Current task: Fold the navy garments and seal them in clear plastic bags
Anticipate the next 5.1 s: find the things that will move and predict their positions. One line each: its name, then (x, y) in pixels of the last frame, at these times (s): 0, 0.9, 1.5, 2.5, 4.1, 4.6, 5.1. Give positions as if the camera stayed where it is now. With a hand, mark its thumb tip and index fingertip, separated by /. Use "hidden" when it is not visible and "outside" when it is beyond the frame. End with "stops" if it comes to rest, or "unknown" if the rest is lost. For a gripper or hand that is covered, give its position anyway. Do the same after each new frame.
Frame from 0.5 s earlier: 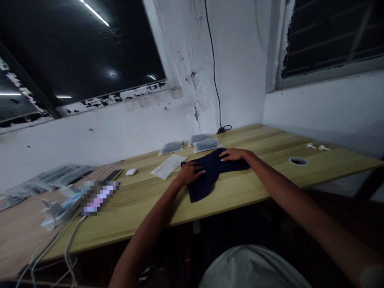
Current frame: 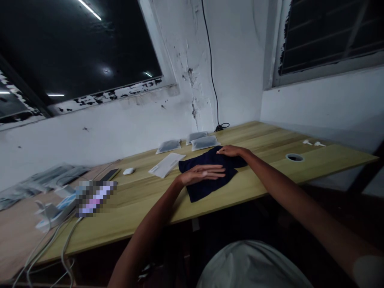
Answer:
navy garment: (211, 168) (207, 167) (201, 168) (194, 167) (203, 162) (201, 164) (192, 165)
left hand: (209, 175)/(222, 166) (188, 162)/(190, 159) (177, 163)/(177, 162) unknown
right hand: (216, 155)/(216, 156) (226, 140)/(223, 139) (227, 151)/(220, 146) (227, 158)/(215, 155) (225, 158)/(227, 156) (216, 147)/(213, 150) (202, 180)/(194, 171)

